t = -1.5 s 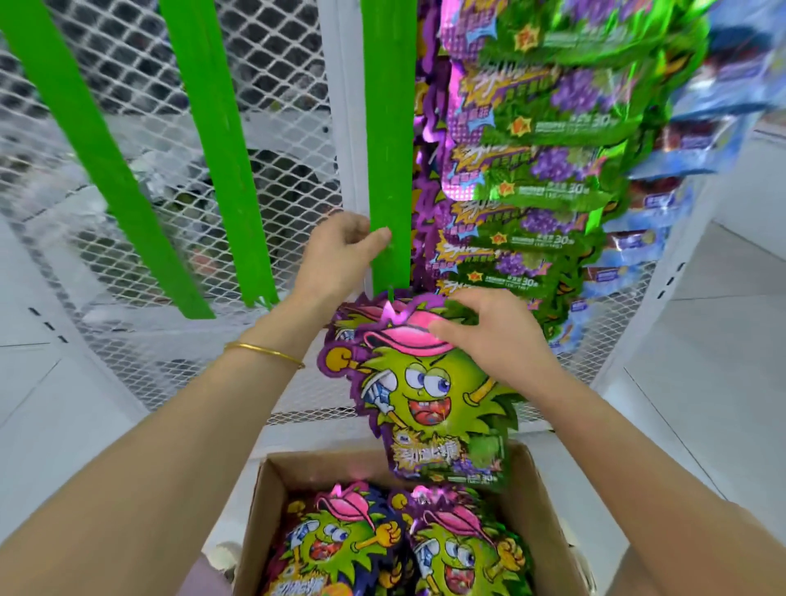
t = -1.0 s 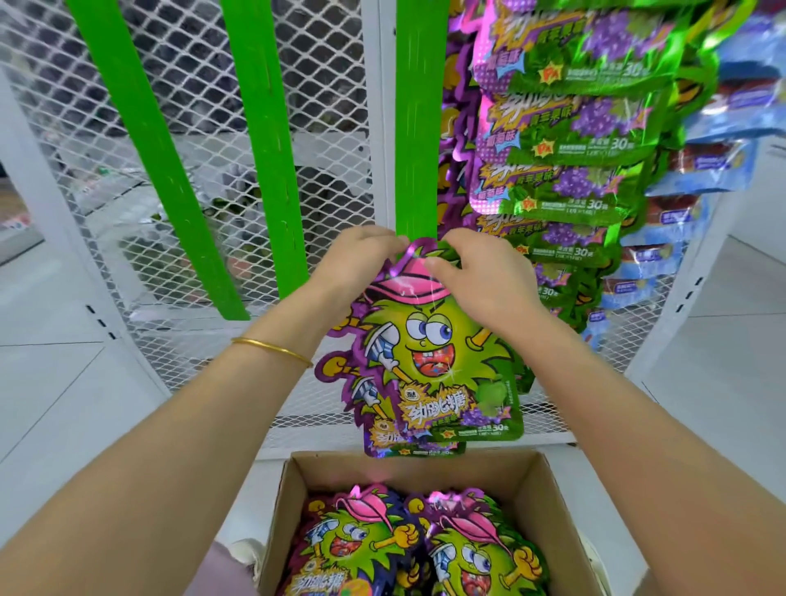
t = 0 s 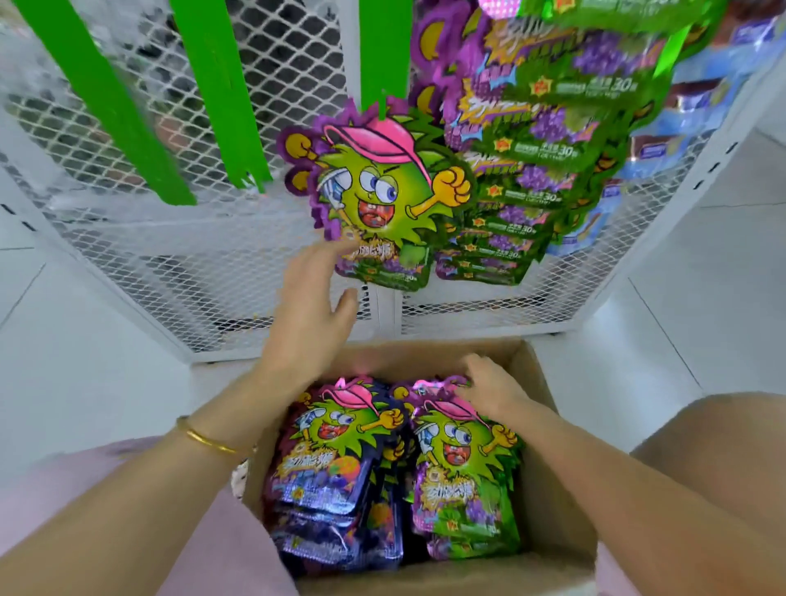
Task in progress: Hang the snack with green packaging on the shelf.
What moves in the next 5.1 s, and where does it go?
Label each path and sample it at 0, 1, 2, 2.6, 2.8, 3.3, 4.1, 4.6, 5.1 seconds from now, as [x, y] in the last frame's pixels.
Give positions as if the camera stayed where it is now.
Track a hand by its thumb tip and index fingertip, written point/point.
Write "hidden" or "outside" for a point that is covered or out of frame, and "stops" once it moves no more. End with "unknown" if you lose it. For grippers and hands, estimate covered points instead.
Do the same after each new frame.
green cartoon candy packet: [462, 457] [452, 460] [443, 215] [417, 200] [413, 210] [396, 164] stops
green cartoon candy packet: hidden hidden hidden hidden hidden [449, 444] [447, 450] [484, 378] [467, 186]
left hand: [353, 286]/[361, 240] [364, 313]/[374, 283] outside outside/[398, 2] outside [366, 269]/[372, 228] [376, 322]/[389, 300] [357, 180]/[358, 139] outside
right hand: [451, 390]/[461, 369] [470, 418]/[475, 412] [445, 72]/[462, 72] [431, 12]/[452, 26] [427, 61]/[460, 80] [482, 352]/[489, 332] [467, 407]/[476, 409] [486, 323]/[492, 323] [455, 41]/[476, 24]

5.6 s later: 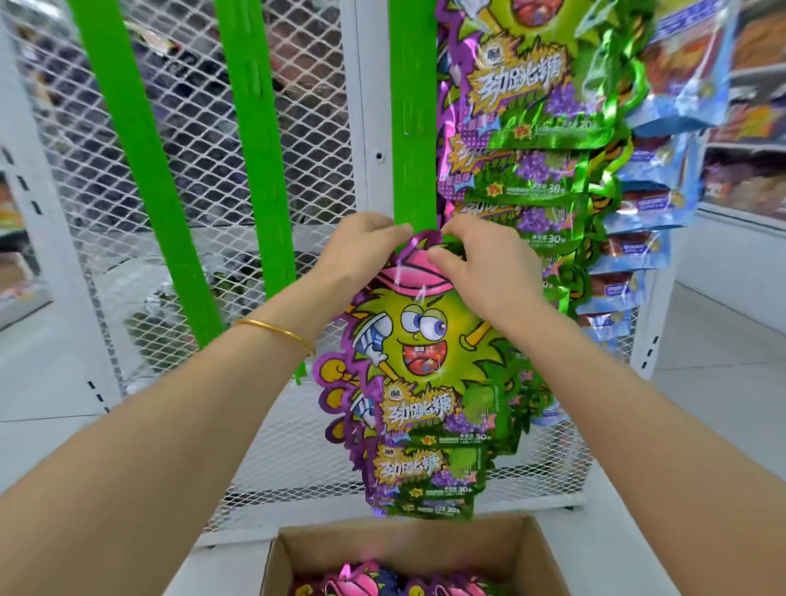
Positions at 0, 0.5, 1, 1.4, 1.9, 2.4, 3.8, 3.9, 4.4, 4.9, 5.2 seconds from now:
green cartoon candy packet: [430, 344] [420, 349] [425, 343] [410, 356] [411, 411] stops
green cartoon candy packet: hidden hidden hidden hidden outside outside [451, 420] [436, 372] [430, 299] [422, 307] [410, 315]
left hand: [412, 224]/[410, 234] [408, 224]/[406, 251] [404, 217]/[402, 247] [398, 231]/[393, 223] [399, 501]/[401, 466] [409, 518]/[415, 490] [376, 231]/[368, 207] [391, 207]/[381, 188] [410, 184]/[404, 191] [404, 172]/[404, 200] [403, 191]/[394, 185]
right hand: [428, 240]/[436, 223] [420, 253]/[431, 244] [418, 252]/[437, 242] [422, 292]/[445, 273] [484, 560]/[485, 536] outside/[501, 575] [445, 344]/[452, 329] [442, 311]/[444, 295] [430, 206]/[430, 201] [427, 208]/[433, 203] [440, 236]/[446, 214]

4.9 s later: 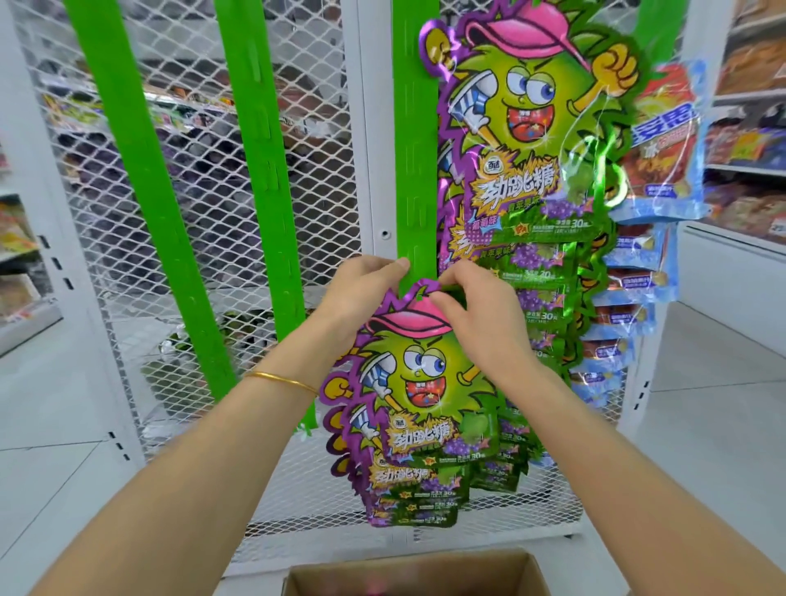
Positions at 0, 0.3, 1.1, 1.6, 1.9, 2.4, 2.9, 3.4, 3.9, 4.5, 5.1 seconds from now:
green cartoon candy packet: [426, 375] [415, 381] [416, 464] stops
green cartoon candy packet: hidden hidden outside outside outside [467, 497] [439, 343] [428, 338] [404, 341] stops
left hand: [409, 257]/[409, 280] [408, 275]/[399, 264] [410, 552]/[414, 527] [411, 559]/[416, 537] [400, 553]/[406, 531] [393, 289]/[378, 267] [407, 228]/[394, 224] [406, 222]/[408, 231] [393, 278]/[383, 237] [423, 560]/[426, 518] [423, 578]/[427, 544]
right hand: [430, 290]/[435, 284] [442, 314]/[448, 291] outside outside outside [458, 427]/[465, 413] [441, 254]/[455, 254] [426, 233]/[447, 240] [473, 305]/[482, 273] outside outside

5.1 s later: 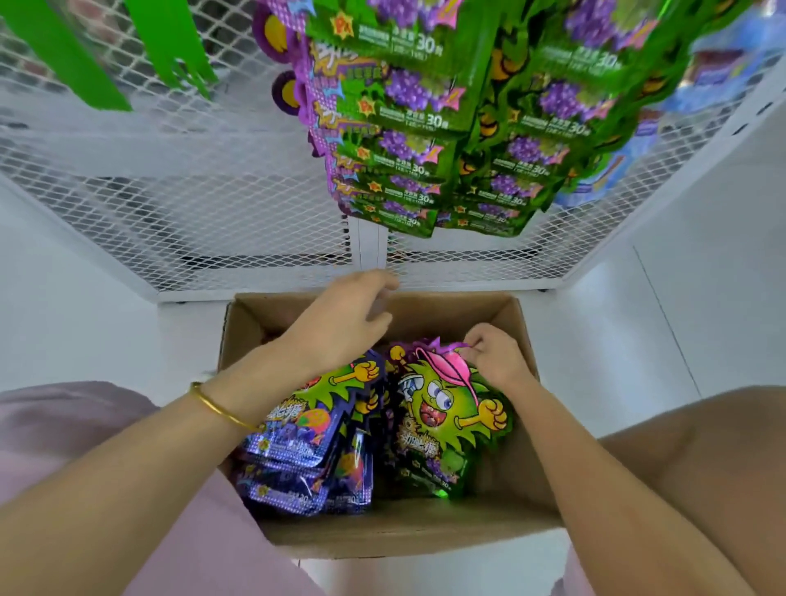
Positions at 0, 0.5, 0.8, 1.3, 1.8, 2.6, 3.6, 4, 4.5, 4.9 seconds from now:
green cartoon candy packet: [442, 406] [462, 341] [454, 117] outside outside outside stops
green cartoon candy packet: hidden [444, 463] [444, 463] [444, 463] [444, 463] [444, 463] [489, 370] [444, 96] outside outside
left hand: [391, 309]/[400, 277] [446, 267]/[439, 272] outside unknown
right hand: [463, 352]/[468, 348] [499, 252]/[491, 244] outside unknown

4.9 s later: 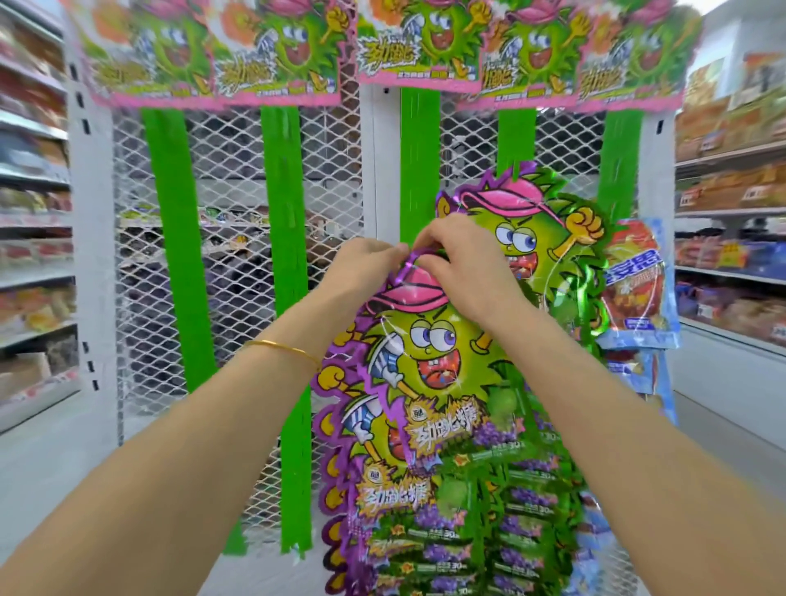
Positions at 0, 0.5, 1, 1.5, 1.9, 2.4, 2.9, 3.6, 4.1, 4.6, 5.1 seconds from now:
green cartoon candy packet: [436, 356] [402, 446] stops
green cartoon candy packet: outside outside outside outside outside outside [450, 445] [422, 308] [414, 311] [418, 304] [418, 320]
left hand: [405, 248]/[405, 270] [394, 293]/[377, 260] outside outside outside outside [398, 257]/[388, 238] [420, 211]/[393, 227] [401, 200]/[393, 226] stops
right hand: [417, 257]/[415, 248] [458, 318]/[438, 275] outside outside outside outside [453, 327]/[452, 307] [416, 219]/[425, 225] [412, 219]/[427, 212] [417, 208]/[424, 201] [419, 224]/[432, 219]

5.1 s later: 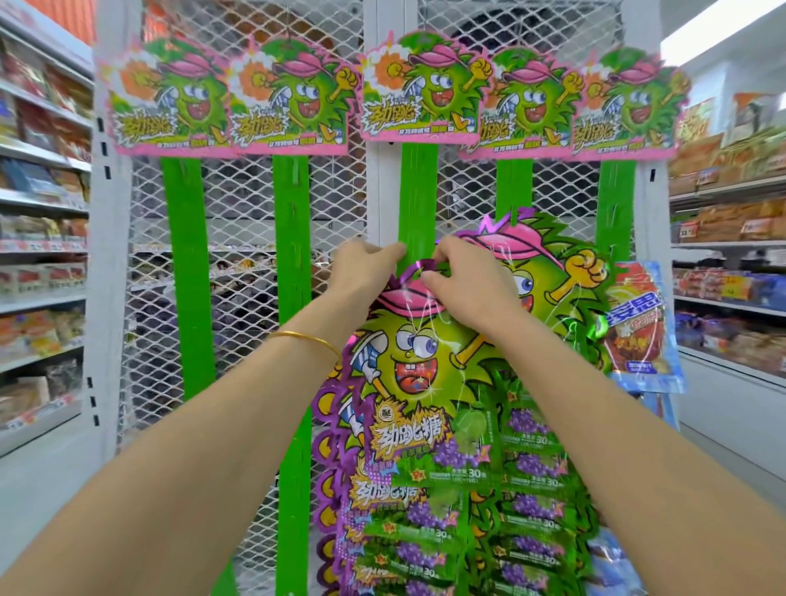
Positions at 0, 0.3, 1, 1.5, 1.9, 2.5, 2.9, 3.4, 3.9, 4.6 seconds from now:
green cartoon candy packet: [420, 369] [408, 418] [408, 418] [408, 418] [408, 418] [408, 418] [408, 418] [408, 418] [408, 418] hidden
green cartoon candy packet: outside outside outside outside outside outside [437, 412] [446, 317] [433, 321] [412, 358]
left hand: [405, 242]/[398, 262] [401, 272]/[386, 254] outside outside outside outside [392, 247]/[385, 234] [413, 211]/[408, 220] [418, 210]/[397, 226] [400, 491]/[393, 444]
right hand: [422, 266]/[434, 261] [440, 300]/[452, 275] outside outside outside outside [446, 307]/[442, 293] [427, 217]/[428, 209] [421, 219]/[432, 213] [468, 474]/[462, 442]

